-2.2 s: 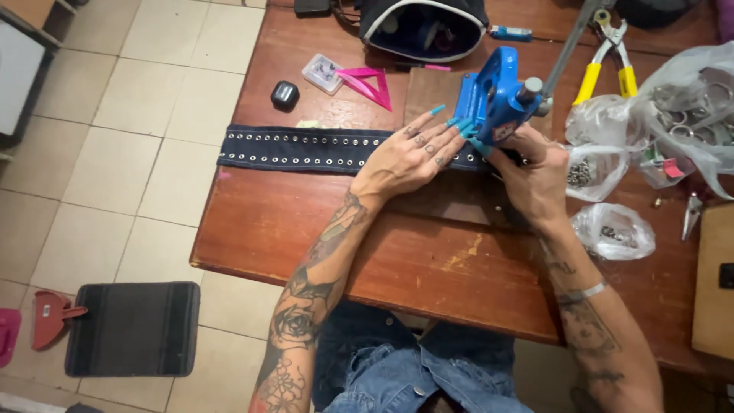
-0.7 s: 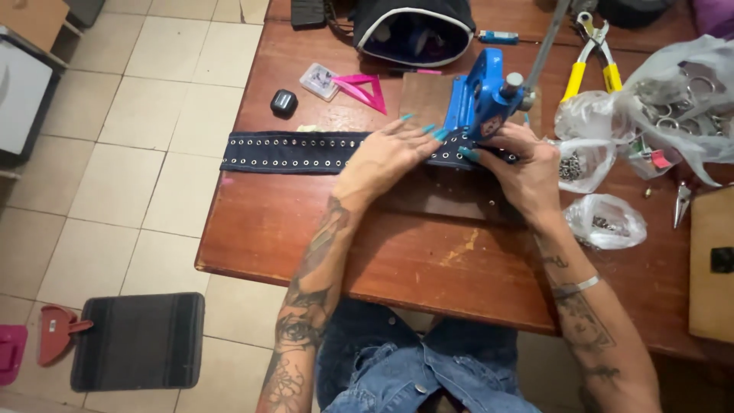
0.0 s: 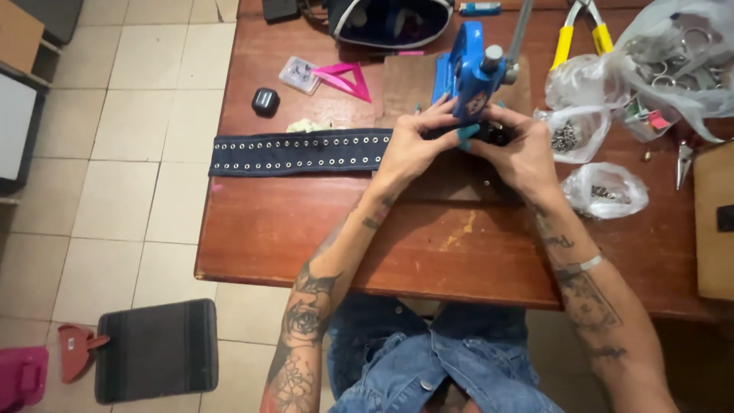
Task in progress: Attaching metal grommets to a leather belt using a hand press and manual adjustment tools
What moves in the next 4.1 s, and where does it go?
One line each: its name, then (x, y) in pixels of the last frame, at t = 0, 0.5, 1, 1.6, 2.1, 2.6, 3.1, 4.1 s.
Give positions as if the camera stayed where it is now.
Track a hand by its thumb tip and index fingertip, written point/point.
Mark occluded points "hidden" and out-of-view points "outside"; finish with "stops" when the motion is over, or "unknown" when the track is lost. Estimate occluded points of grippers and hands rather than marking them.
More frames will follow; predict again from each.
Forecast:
dark denim belt with grommets and buckle: (365, 150) (360, 151) (350, 152) (348, 150) (346, 153) (348, 154) (344, 154) (338, 155)
left hand: (471, 135)/(469, 116) (465, 138)/(462, 113) (461, 142)/(459, 116) (453, 151)/(457, 116) (431, 155)/(452, 116) (434, 157)/(448, 117) (439, 153)/(445, 119) (453, 148)/(446, 117)
right hand: (451, 146)/(464, 116) (490, 188)/(511, 185) (490, 174)/(492, 168) (468, 116)/(465, 138) (457, 118)/(462, 137) (459, 127)/(467, 150) (466, 120)/(463, 137) (460, 121)/(461, 144)

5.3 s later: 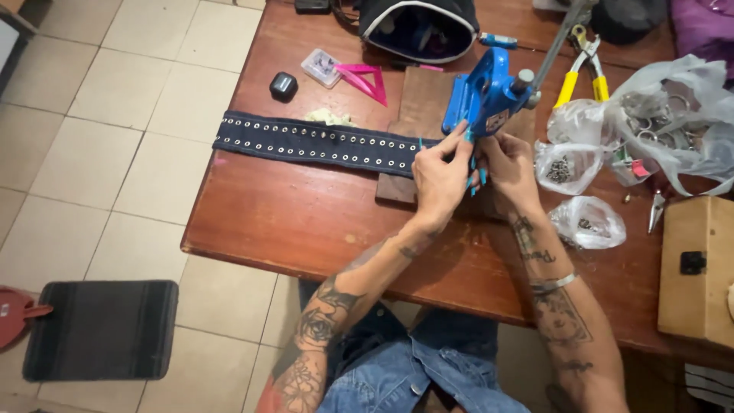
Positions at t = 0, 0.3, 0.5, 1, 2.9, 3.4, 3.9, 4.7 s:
dark denim belt with grommets and buckle: (367, 150) (370, 150) (371, 148) (374, 144) (373, 127) (372, 130) (386, 130) (403, 129)
metal lever of blue hand press: (557, 44) (557, 44) (557, 44) (557, 44) (548, 117) (544, 131) (564, 46) (557, 63)
left hand: (469, 139)/(467, 128) (472, 138)/(473, 127) (473, 138)/(475, 125) (471, 137)/(478, 122) (466, 147)/(476, 124) (470, 147)/(482, 123) (467, 157)/(470, 89) (443, 135)/(436, 129)
right hand: (480, 135)/(476, 156) (478, 132)/(473, 156) (481, 131)/(477, 153) (479, 131)/(476, 158) (537, 212)/(530, 248) (613, 172)/(583, 204) (588, 42)/(595, 33) (519, 124)/(503, 121)

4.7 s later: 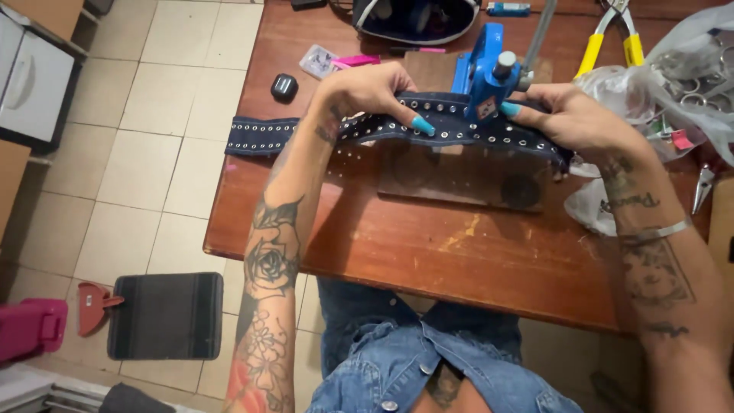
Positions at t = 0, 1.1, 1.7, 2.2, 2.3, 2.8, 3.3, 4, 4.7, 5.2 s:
dark denim belt with grommets and buckle: (384, 126) (355, 170) (363, 210) (357, 207) (357, 209) (355, 216) (354, 217) (357, 225) stops
small brass punch die: hidden hidden (447, 232) (447, 240) (446, 241) (445, 246) (443, 251) hidden hidden (445, 248)
left hand: (423, 129)/(417, 123) (426, 223)/(430, 171) (436, 227)/(435, 229) (436, 231)/(434, 235) (437, 237)/(432, 241) (430, 249)/(427, 248) (428, 253)/(420, 252) (427, 262)/(437, 258) (431, 254)/(427, 251) (431, 252)/(427, 251)
right hand: (508, 110)/(493, 107) (475, 228)/(473, 221) (476, 270)/(473, 244) (451, 232)/(459, 237) (449, 236)/(465, 240) (453, 249)/(445, 242) (449, 258)/(448, 250) (442, 255)/(450, 258) (448, 249)/(444, 249) (448, 241)/(466, 253)

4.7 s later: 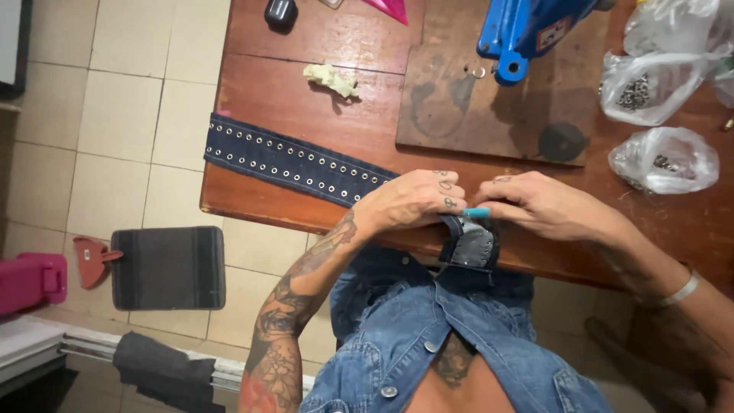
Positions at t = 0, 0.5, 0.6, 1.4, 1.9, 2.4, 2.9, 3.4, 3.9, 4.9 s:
dark denim belt with grommets and buckle: (370, 187) (370, 185) (368, 186) (367, 185) (367, 157) (370, 175) (387, 188) (379, 203) (375, 208) (374, 213)
small brass punch die: hidden (477, 211) (477, 210) (477, 200) (500, 154) (477, 147) (489, 170) (520, 183) (525, 197) (507, 204)
left hand: (459, 218)/(454, 214) (461, 217)/(455, 215) (461, 217)/(451, 215) (461, 207)/(452, 209) (465, 171)/(466, 167) (455, 165)/(451, 162) (490, 201)/(491, 188) (496, 211)/(507, 173) (519, 209)/(517, 181) (510, 203)/(502, 193)
right hand: (481, 213)/(474, 212) (482, 204)/(500, 217) (482, 208)/(485, 215) (484, 232)/(488, 191) (525, 187)/(530, 181) (505, 175)/(514, 177) (495, 211)/(501, 159) (528, 205)/(519, 188) (540, 197)/(512, 191) (521, 199)/(504, 210)

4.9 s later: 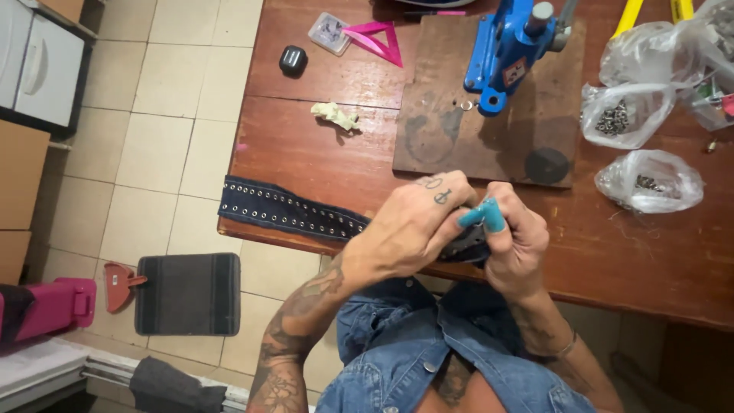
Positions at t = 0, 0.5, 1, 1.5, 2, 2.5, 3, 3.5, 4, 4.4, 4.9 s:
dark denim belt with grommets and buckle: (362, 227) (375, 247) (352, 226) (358, 214) (354, 218) (369, 207) (374, 224) (342, 235) (347, 235) (390, 227) (410, 234)
small brass punch die: (477, 219) (470, 222) (468, 191) hidden hidden hidden hidden (431, 177) (450, 166) (487, 228) (523, 235)
left hand: (473, 215)/(472, 209) (464, 198)/(454, 238) (456, 173)/(453, 174) (466, 211)/(467, 211) (470, 186)/(460, 208) (458, 199)/(459, 172) (495, 235)/(485, 222) (422, 174)/(436, 192) (443, 171)/(451, 183) (476, 214)/(474, 237) (503, 226)/(502, 238)
right hand: (490, 214)/(481, 226) (478, 227)/(479, 234) (506, 213)/(484, 208) (499, 202)/(494, 214) (457, 239)/(508, 174) (544, 203)/(524, 204) (522, 180)/(515, 214) (528, 188)/(527, 183) (501, 196)/(489, 160) (479, 260)/(515, 254) (518, 239)/(528, 237)

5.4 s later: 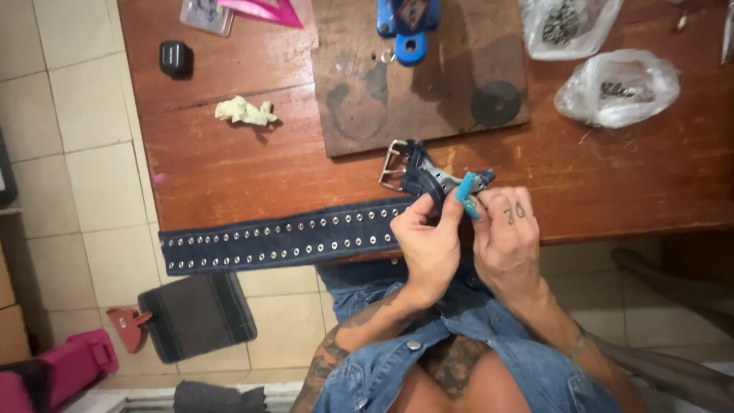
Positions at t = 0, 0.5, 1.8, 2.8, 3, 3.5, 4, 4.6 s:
dark denim belt with grommets and buckle: (365, 228) (358, 227) (345, 231) (346, 231) (350, 232) (348, 232) (345, 232) (346, 226)
small brass punch die: (476, 205) (466, 183) hidden hidden (450, 196) (452, 197) (454, 198) (445, 193)
left hand: (458, 193)/(461, 198) (450, 183)/(451, 208) (431, 198)/(441, 219) (432, 197)/(438, 207) (433, 198)/(439, 207) (431, 198)/(437, 211) (434, 195)/(441, 204) (431, 185)/(439, 197)
right hand: (477, 207)/(475, 200) (481, 188)/(478, 183) (450, 183)/(454, 223) (451, 195)/(453, 200) (449, 203)/(454, 191) (456, 191)/(451, 205) (459, 202)/(466, 194) (454, 200)/(452, 198)

